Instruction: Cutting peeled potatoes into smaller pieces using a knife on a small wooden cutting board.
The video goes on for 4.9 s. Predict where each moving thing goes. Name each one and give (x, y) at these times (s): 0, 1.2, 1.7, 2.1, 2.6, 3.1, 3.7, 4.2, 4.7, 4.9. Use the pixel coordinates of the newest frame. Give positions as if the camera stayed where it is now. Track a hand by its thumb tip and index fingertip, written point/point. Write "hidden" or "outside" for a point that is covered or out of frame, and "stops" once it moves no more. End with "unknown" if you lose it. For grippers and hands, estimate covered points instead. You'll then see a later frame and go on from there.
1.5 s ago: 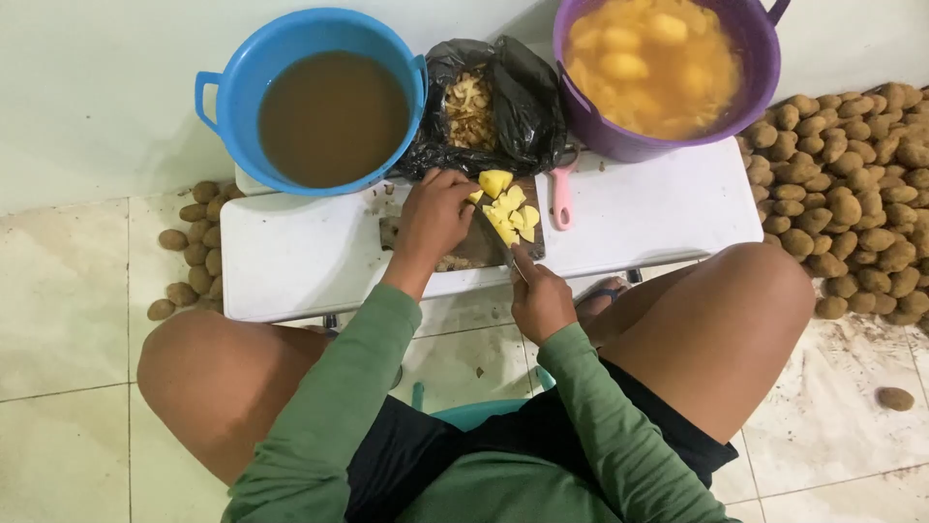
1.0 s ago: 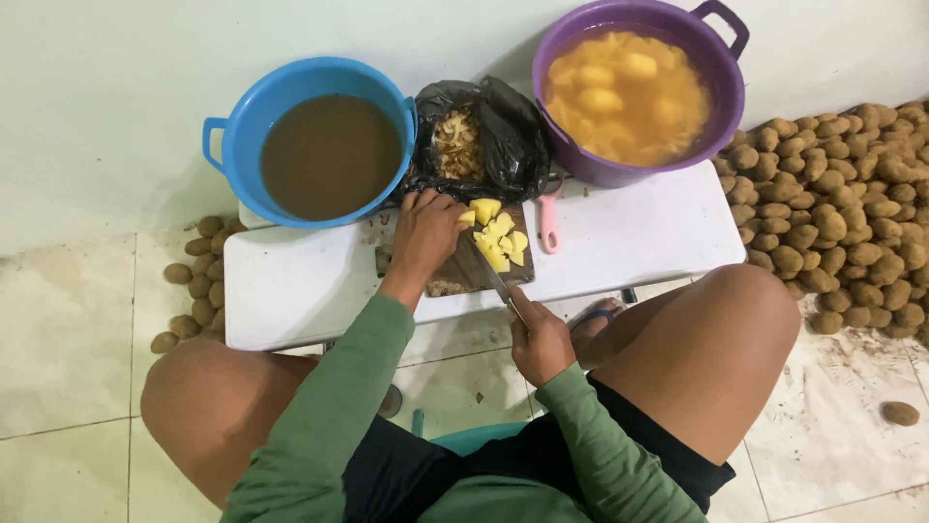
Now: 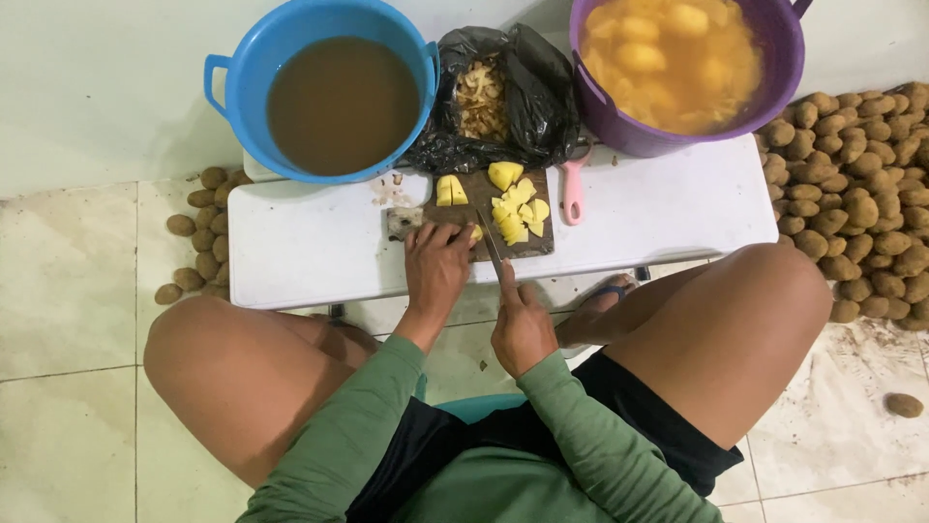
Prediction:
kitchen knife: (496, 259) (490, 252) (503, 282) (501, 269) (490, 253) (497, 274) (499, 271) (486, 252) (502, 284) (497, 274)
right hand: (508, 307)/(504, 261) (500, 303)/(496, 253) (526, 336)/(517, 286) (518, 316)/(513, 270) (503, 315)/(501, 259) (515, 336)/(506, 278) (519, 324)/(510, 272) (498, 311)/(494, 257) (528, 340)/(516, 287) (518, 331)/(509, 277)

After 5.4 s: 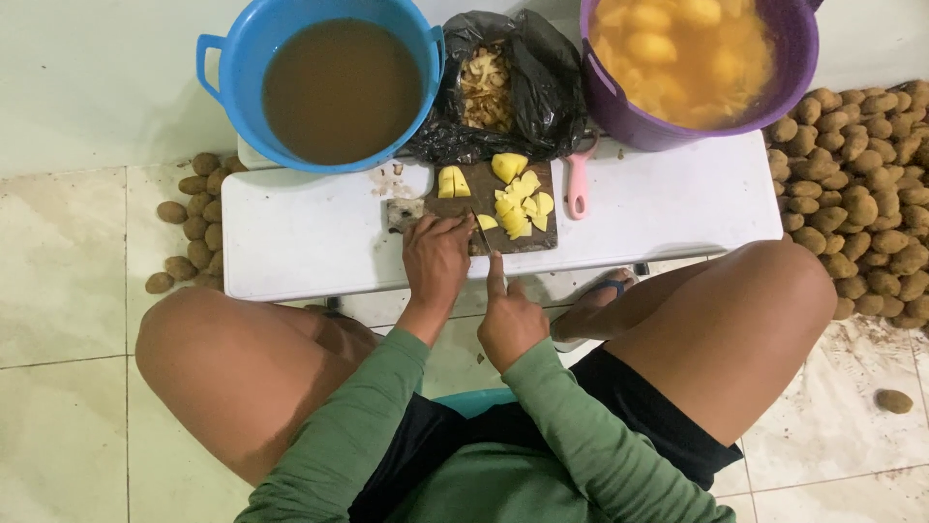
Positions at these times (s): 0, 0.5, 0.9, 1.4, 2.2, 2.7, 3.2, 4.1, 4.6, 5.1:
kitchen knife: (489, 250) (497, 277) (503, 279) (493, 261) (499, 275) (491, 257) (494, 274) (492, 263) (492, 270) (496, 275)
right hand: (500, 313)/(498, 255) (518, 342)/(508, 283) (524, 338)/(514, 281) (511, 316)/(501, 261) (522, 335)/(511, 276) (505, 317)/(498, 260) (510, 336)/(501, 276) (509, 324)/(501, 267) (508, 333)/(499, 273) (518, 335)/(508, 277)

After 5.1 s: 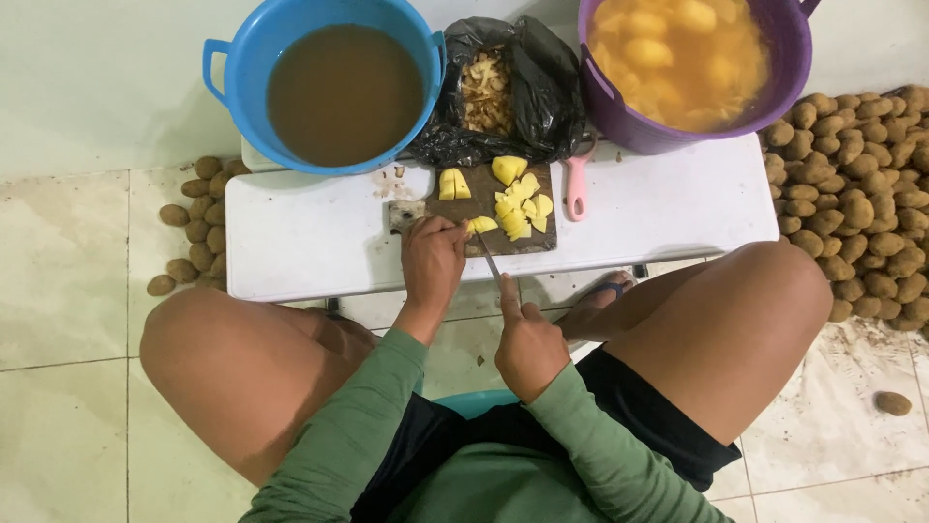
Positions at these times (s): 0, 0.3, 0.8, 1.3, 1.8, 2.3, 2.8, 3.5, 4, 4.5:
kitchen knife: (496, 275) (495, 270) (486, 256) (495, 278) (494, 272) (482, 253) (502, 283) (489, 269) (477, 252) (492, 282)
right hand: (518, 334)/(508, 277) (515, 330)/(506, 275) (503, 314)/(495, 260) (517, 340)/(505, 282) (514, 333)/(505, 276) (498, 312)/(491, 253) (526, 342)/(514, 287) (509, 328)/(497, 273) (493, 315)/(485, 254) (519, 344)/(503, 286)

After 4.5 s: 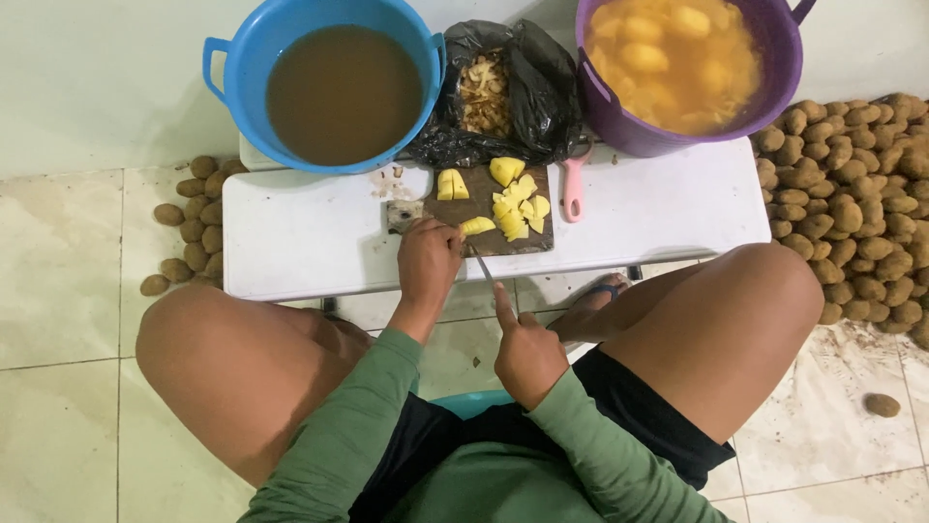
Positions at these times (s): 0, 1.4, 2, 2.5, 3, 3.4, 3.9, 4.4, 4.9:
kitchen knife: (491, 282) (488, 275) (477, 255) (489, 277) (478, 263) (483, 278) stops
right hand: (517, 343)/(502, 286) (511, 335)/(496, 278) (495, 318)/(485, 259) (512, 340)/(499, 283) (495, 322)/(486, 268) (501, 344)/(490, 279) (501, 335)/(491, 275) (489, 354)/(489, 279) (500, 339)/(491, 279)

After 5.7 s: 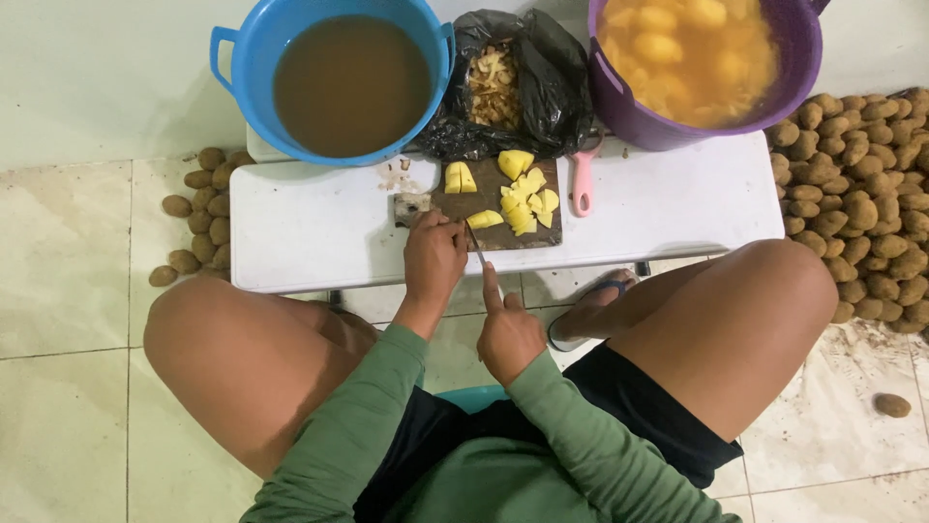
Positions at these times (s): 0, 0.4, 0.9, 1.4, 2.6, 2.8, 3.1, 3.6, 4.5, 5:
kitchen knife: (483, 261) (485, 265) (495, 272) (507, 269) (498, 234) (513, 239) (519, 234) (515, 239) (504, 247) (500, 240)
peeled potato wedge: (483, 219) (483, 220) (483, 222) (484, 217) (497, 204) hidden hidden hidden hidden hidden
peeled potato wedge: (453, 177) (453, 177) (453, 177) (453, 177) (453, 177) (457, 169) (458, 185) (458, 206) (477, 219) (478, 216)
left hand: (459, 224)/(460, 228) (459, 226)/(460, 223) (457, 228)/(460, 226) (475, 219)/(460, 221) (445, 202)/(452, 194) (450, 199)/(481, 177) (457, 197)/(481, 183) (463, 220)/(469, 199) (481, 215)/(479, 206) (476, 216)/(477, 204)
right hand: (495, 326)/(492, 266) (497, 329)/(491, 267) (519, 328)/(504, 278) (527, 317)/(506, 275) (525, 278)/(511, 238) (527, 278)/(518, 235) (527, 281)/(523, 237) (526, 281)/(520, 238) (514, 294)/(511, 248) (508, 299)/(507, 248)

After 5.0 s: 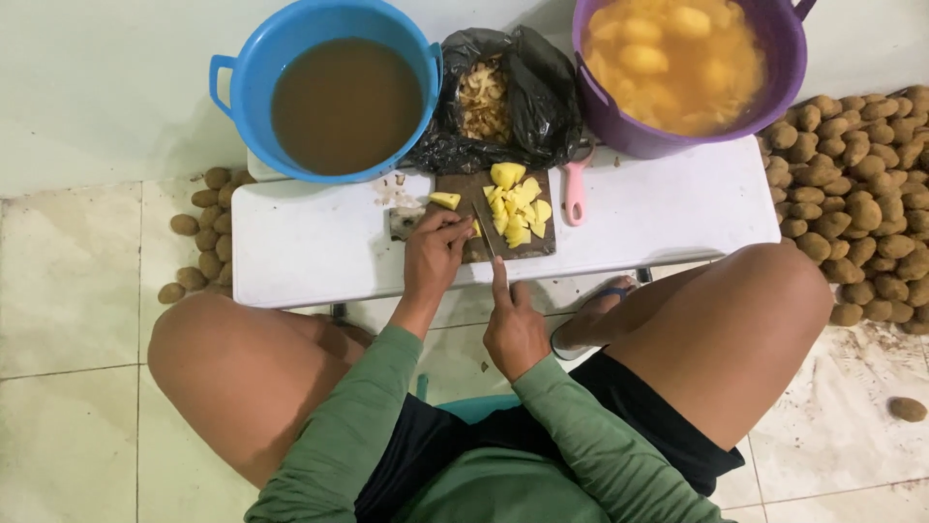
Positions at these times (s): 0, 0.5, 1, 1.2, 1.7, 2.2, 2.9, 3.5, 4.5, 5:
kitchen knife: (492, 251) (485, 249) (485, 250) (493, 273) (491, 257) (487, 253) (499, 276) (527, 246) (594, 354) (588, 285)
left hand: (469, 228)/(470, 216) (467, 226)/(471, 215) (472, 227)/(471, 215) (473, 231)/(471, 219) (466, 227)/(470, 219) (466, 226)/(470, 216) (467, 228)/(466, 216) (485, 226)/(484, 224) (469, 289)/(470, 295) (495, 350)/(496, 361)
right hand: (502, 309)/(500, 258) (494, 308)/(491, 254) (496, 311)/(492, 256) (510, 335)/(500, 277) (504, 311)/(499, 260) (494, 315)/(494, 261) (519, 336)/(509, 278) (541, 281)/(521, 241) (602, 389)/(602, 343) (602, 322)/(603, 278)

